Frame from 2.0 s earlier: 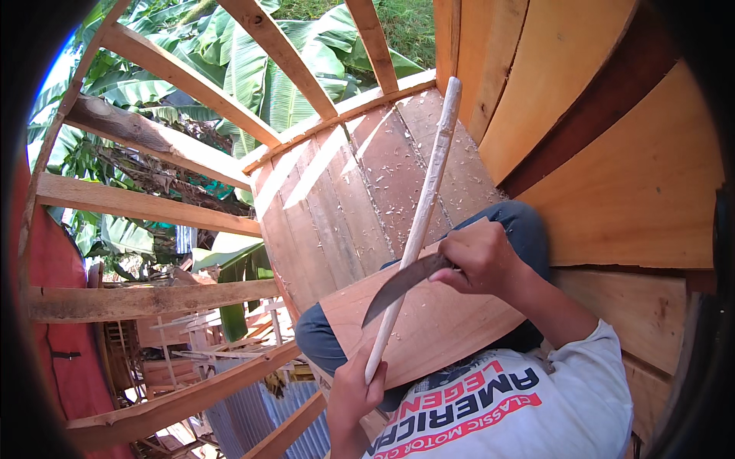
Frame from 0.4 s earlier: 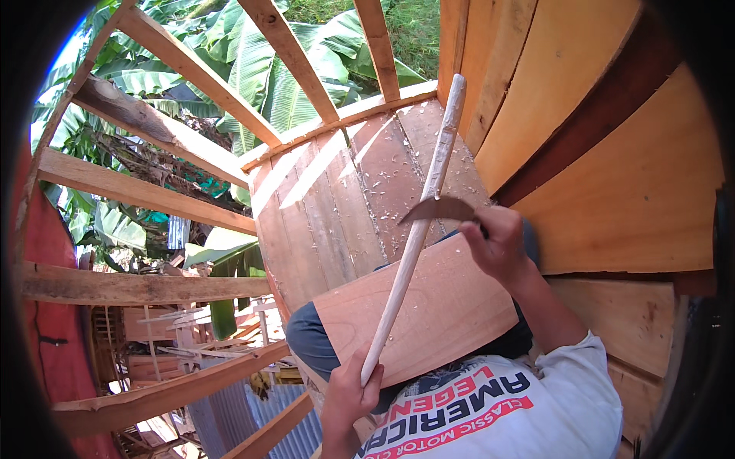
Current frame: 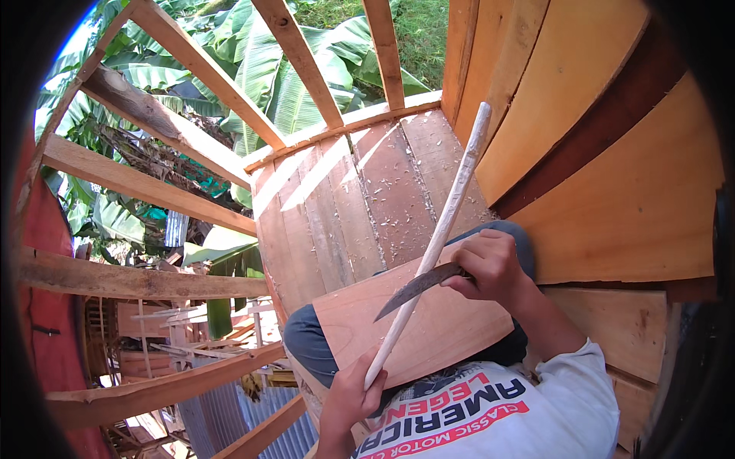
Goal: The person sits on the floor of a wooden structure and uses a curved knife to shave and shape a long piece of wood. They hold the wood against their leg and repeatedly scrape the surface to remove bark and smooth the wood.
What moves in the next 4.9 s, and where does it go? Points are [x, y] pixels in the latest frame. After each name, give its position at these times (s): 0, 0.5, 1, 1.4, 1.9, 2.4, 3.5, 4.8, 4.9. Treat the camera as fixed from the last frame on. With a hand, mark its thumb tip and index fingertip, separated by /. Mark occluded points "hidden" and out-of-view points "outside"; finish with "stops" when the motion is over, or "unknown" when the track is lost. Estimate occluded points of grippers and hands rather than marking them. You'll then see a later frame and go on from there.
long pale wooden slat: [435, 247] [412, 209] [447, 233] [426, 251] [433, 250] [404, 259] [427, 261] [385, 242] [403, 234]
curved knife: [425, 282] [467, 221] [451, 257] [436, 257] [444, 242] [499, 164] [471, 172] [413, 239] [444, 227]
left hand: [382, 374]/[380, 348] [383, 349]/[367, 329] [387, 375]/[383, 345] [374, 398]/[371, 370] [375, 396]/[375, 369] [366, 394]/[363, 366] [417, 364]/[402, 328] [374, 376]/[367, 348] [382, 371]/[377, 343]
right hand: [439, 271]/[469, 263] [461, 243]/[461, 262] [453, 266]/[486, 252] [434, 273]/[472, 258] [436, 273]/[466, 259] [491, 190]/[495, 211] [467, 206]/[478, 226] [426, 254]/[442, 248] [455, 245]/[456, 245]

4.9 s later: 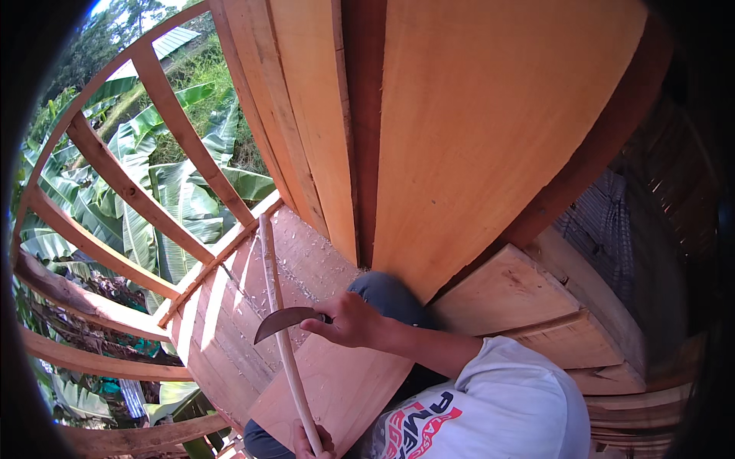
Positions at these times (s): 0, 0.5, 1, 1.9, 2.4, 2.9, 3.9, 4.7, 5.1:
long pale wooden slat: [281, 333] [212, 237] [236, 280] [281, 342] [295, 341] [283, 371] [278, 362] [289, 339] [288, 336]
curved knife: [292, 317] hidden hidden [291, 359] [294, 349] [299, 294] [305, 304] [269, 267] [276, 342]
left hand: [331, 443]/[313, 424] [308, 390]/[302, 373] [360, 345]/[350, 326] outside/[312, 440] outside/[316, 439] [334, 451]/[315, 420] [328, 447]/[306, 417] [321, 458]/[311, 434] [322, 458]/[313, 434]
right hand: [301, 327]/[315, 323] [313, 321]/[328, 331] [322, 314]/[332, 326] [302, 352]/[317, 342] [298, 345]/[323, 328] [301, 306]/[325, 304] [290, 289]/[313, 296] [273, 288]/[296, 291] [281, 338]/[303, 324]

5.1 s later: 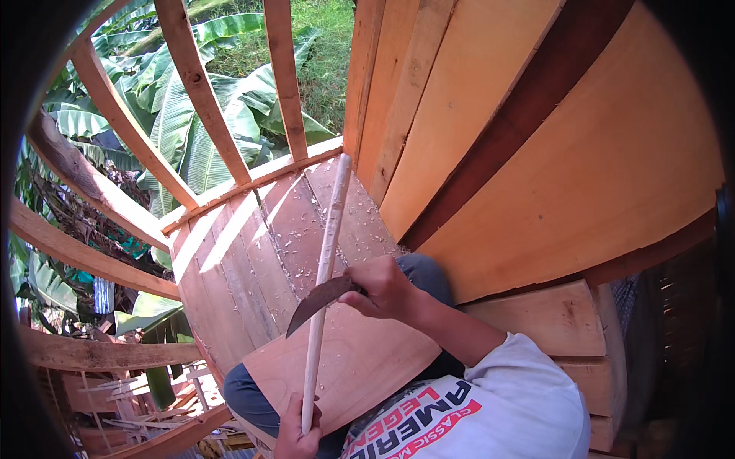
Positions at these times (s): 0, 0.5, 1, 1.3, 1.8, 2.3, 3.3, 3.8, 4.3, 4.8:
long pale wooden slat: [322, 289] [329, 278] [332, 289] [327, 289] [332, 281] [335, 284] [333, 292] [338, 292] [338, 294] [330, 277]
curved knife: [324, 295] [327, 319] [346, 288] [356, 261] [385, 224] [360, 253] [348, 264] [347, 269] [331, 329] [384, 243]
left hand: [314, 428]/[313, 401] [321, 409]/[314, 383] [323, 425]/[318, 397] [323, 427]/[317, 399] [324, 426]/[318, 397] [319, 423]/[313, 391] [314, 429]/[307, 395] [317, 431]/[316, 401] [321, 431]/[321, 399] [316, 405]/[295, 384]
right hand: [338, 292]/[357, 284] [331, 331]/[350, 320] [353, 301]/[381, 294] [362, 278]/[386, 279] [387, 252]/[402, 267] [360, 277]/[382, 273] [352, 285]/[376, 278] [348, 295]/[375, 285] [347, 314]/[368, 300] [386, 255]/[392, 284]

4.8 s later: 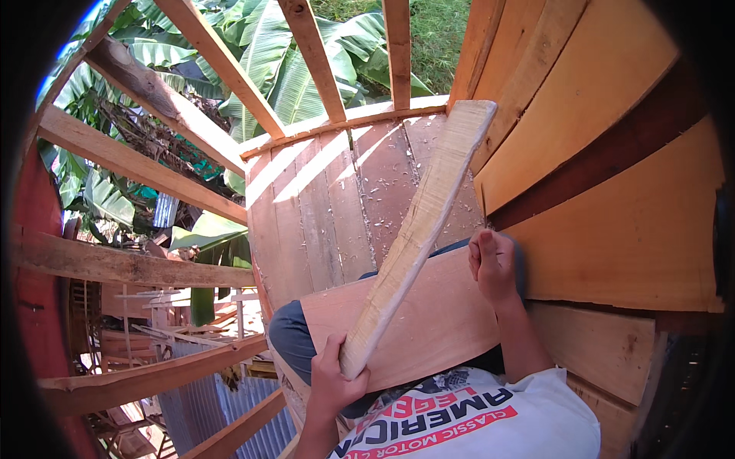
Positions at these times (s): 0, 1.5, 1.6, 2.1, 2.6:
long pale wooden slat: [418, 235] [396, 223] [418, 232] [359, 252] [399, 197]
curved knife: [485, 216] [441, 279] [471, 211] [393, 360] [450, 412]
left hand: [362, 363]/[349, 336] [411, 350]/[387, 318] [418, 362]/[394, 331] [389, 356]/[371, 324] [379, 317]/[373, 268]
right hand: [485, 228]/[479, 260] [443, 257]/[462, 267] [459, 230]/[478, 246] [412, 349]/[426, 348] [460, 432]/[464, 428]

